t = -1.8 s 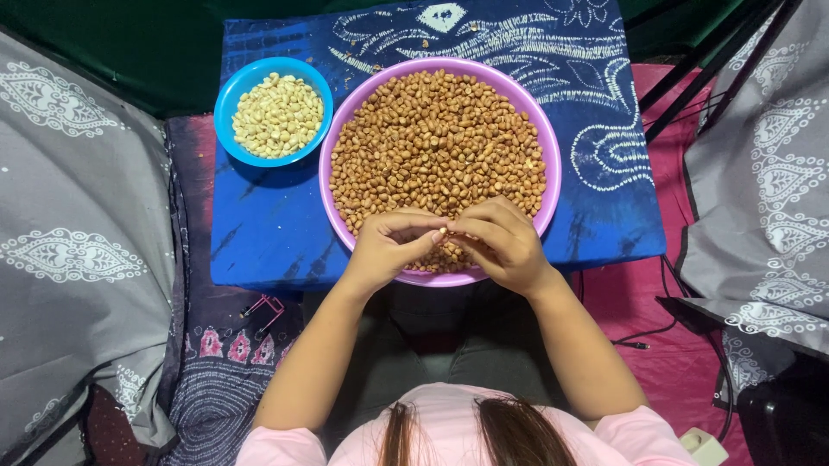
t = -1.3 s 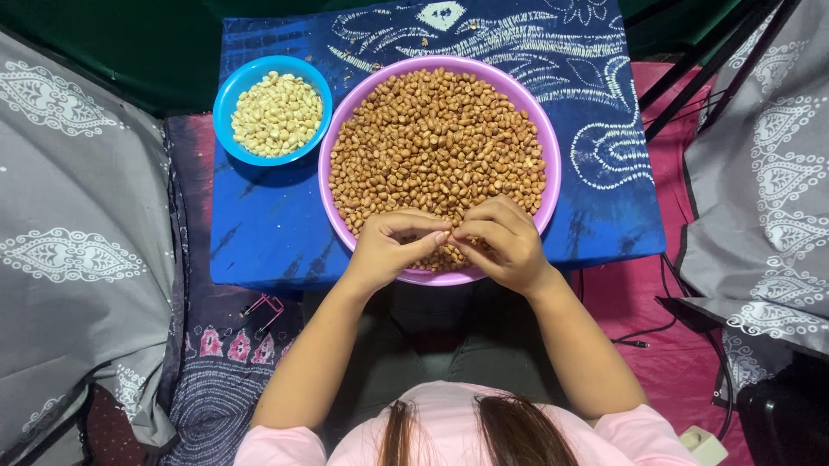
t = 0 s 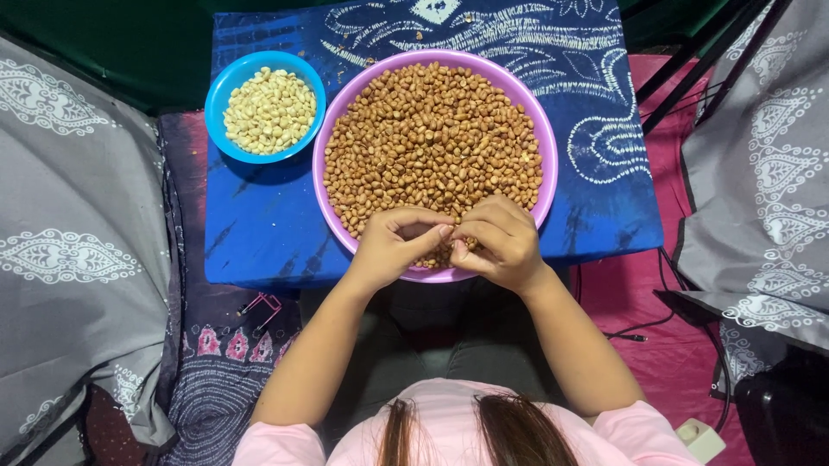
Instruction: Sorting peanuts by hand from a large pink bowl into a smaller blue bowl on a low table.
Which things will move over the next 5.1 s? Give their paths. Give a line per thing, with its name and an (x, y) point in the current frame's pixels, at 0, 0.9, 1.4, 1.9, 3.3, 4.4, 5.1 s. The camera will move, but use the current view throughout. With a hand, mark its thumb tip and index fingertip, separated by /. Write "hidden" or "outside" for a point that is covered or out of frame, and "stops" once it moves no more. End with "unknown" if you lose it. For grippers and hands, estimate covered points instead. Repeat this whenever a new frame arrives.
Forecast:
right hand: (452, 229)/(459, 237) (450, 225)/(454, 225) (449, 230)/(458, 234) (454, 224)/(471, 238) (450, 231)/(455, 227) (452, 228)/(456, 227) (468, 213)/(470, 220)

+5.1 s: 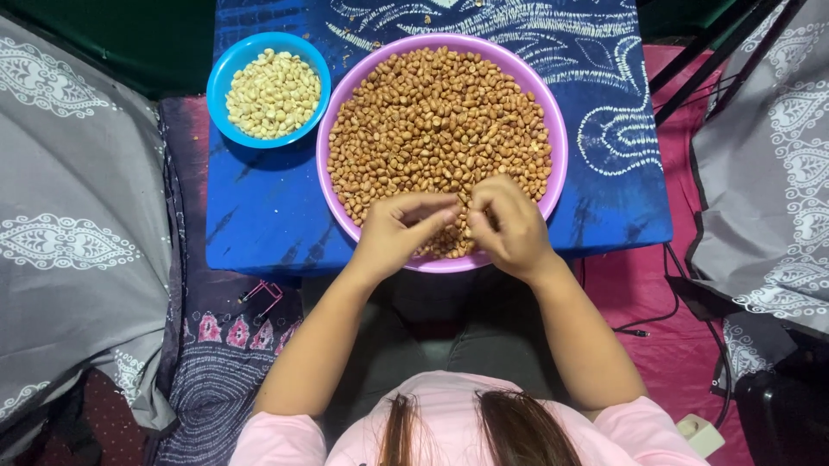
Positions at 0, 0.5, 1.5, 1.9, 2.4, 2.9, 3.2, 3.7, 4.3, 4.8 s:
peanut: hidden hidden (445, 189) (447, 196) (453, 199) (454, 201) (457, 202) (457, 203) (453, 197) (451, 196)
left hand: (449, 220)/(453, 200) (468, 250)/(470, 235) (438, 187)/(444, 177) (443, 190)/(448, 188) (445, 198)/(452, 194) (450, 202)/(456, 199) (449, 202)/(456, 201) (452, 210)/(457, 194) (445, 200)/(452, 181) (447, 201)/(453, 182)
right hand: (473, 205)/(475, 213) (507, 177)/(513, 198) (454, 198)/(453, 192) (447, 203)/(449, 200) (457, 207)/(461, 204) (456, 208)/(461, 205) (454, 209)/(461, 209) (454, 210)/(465, 210) (458, 213)/(477, 217) (460, 202)/(462, 201)

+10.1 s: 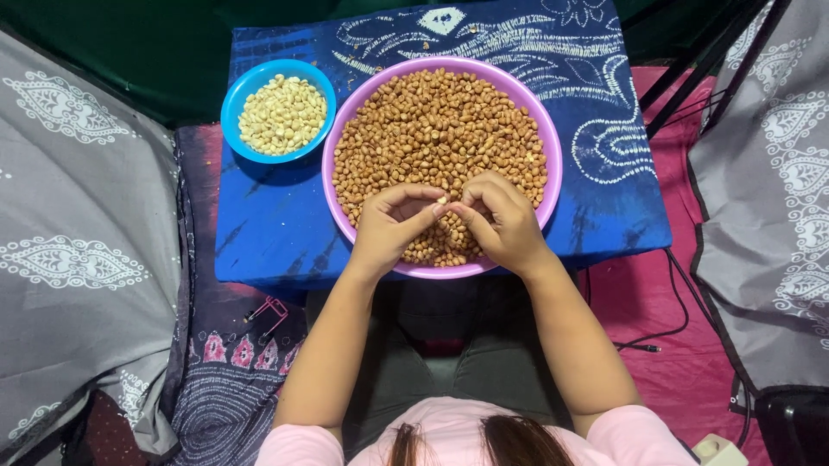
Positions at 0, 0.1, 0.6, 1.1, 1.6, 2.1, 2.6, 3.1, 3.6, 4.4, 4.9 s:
peanut: (443, 201) (447, 199) (441, 197) (313, 155) hidden hidden hidden hidden hidden hidden hidden
left hand: (443, 210)/(442, 193) (442, 207)/(442, 194) (433, 202)/(433, 194) (312, 164)/(312, 153) (299, 157)/(284, 160) (418, 222)/(413, 221) (429, 238)/(429, 217) (414, 236)/(419, 229) (438, 263)/(439, 252) (441, 256)/(436, 248) (438, 244)/(449, 212)
right hand: (455, 202)/(465, 210) (458, 196)/(454, 202) (443, 204)/(444, 193) (320, 157)/(320, 158) (342, 144)/(350, 139) (480, 215)/(483, 211) (462, 248)/(450, 223) (496, 205)/(486, 203) (472, 255)/(470, 251) (461, 252)/(465, 243) (454, 238)/(462, 229)

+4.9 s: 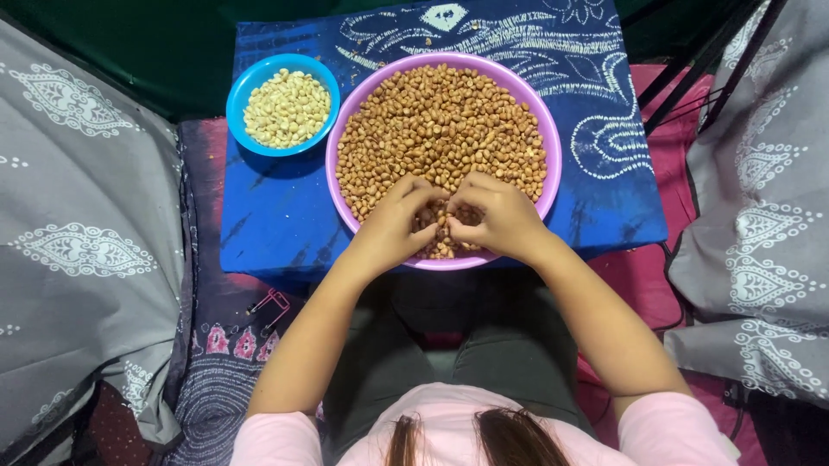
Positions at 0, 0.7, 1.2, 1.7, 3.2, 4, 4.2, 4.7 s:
left hand: (434, 230)/(445, 198) (435, 203)/(437, 189) (437, 225)/(434, 222) (440, 230)/(436, 226) (440, 197)/(440, 190) (442, 204)/(441, 194) (446, 208)/(442, 196) (444, 212)/(438, 206)
right hand: (450, 224)/(458, 216) (446, 197)/(442, 193) (472, 223)/(467, 221) (458, 235)/(462, 233) (454, 192)/(447, 188) (454, 196)/(447, 198) (454, 196)/(447, 199) (453, 201)/(444, 206)

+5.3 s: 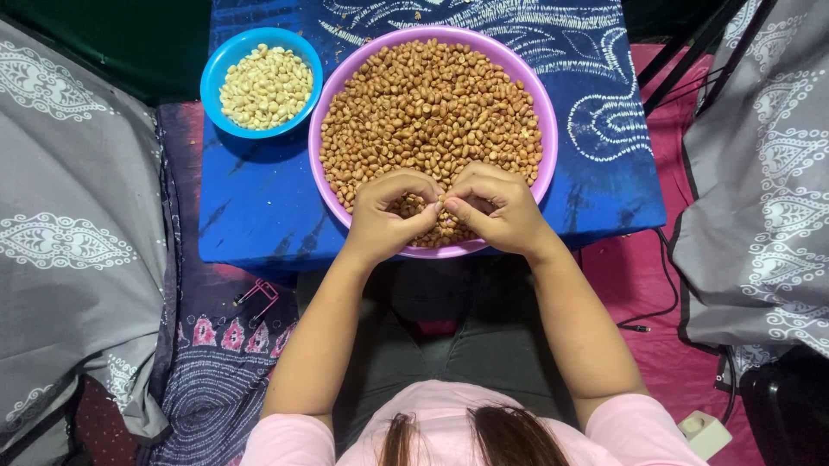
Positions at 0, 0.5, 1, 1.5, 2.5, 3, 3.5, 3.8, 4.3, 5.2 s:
left hand: (442, 205)/(434, 204) (442, 208)/(433, 207) (446, 208)/(440, 204) (442, 207)/(437, 201) (440, 203)/(439, 204) (438, 200)/(440, 198) (444, 199)/(450, 194) (446, 204)/(450, 199) (449, 207)/(450, 204) (445, 201)/(446, 192)

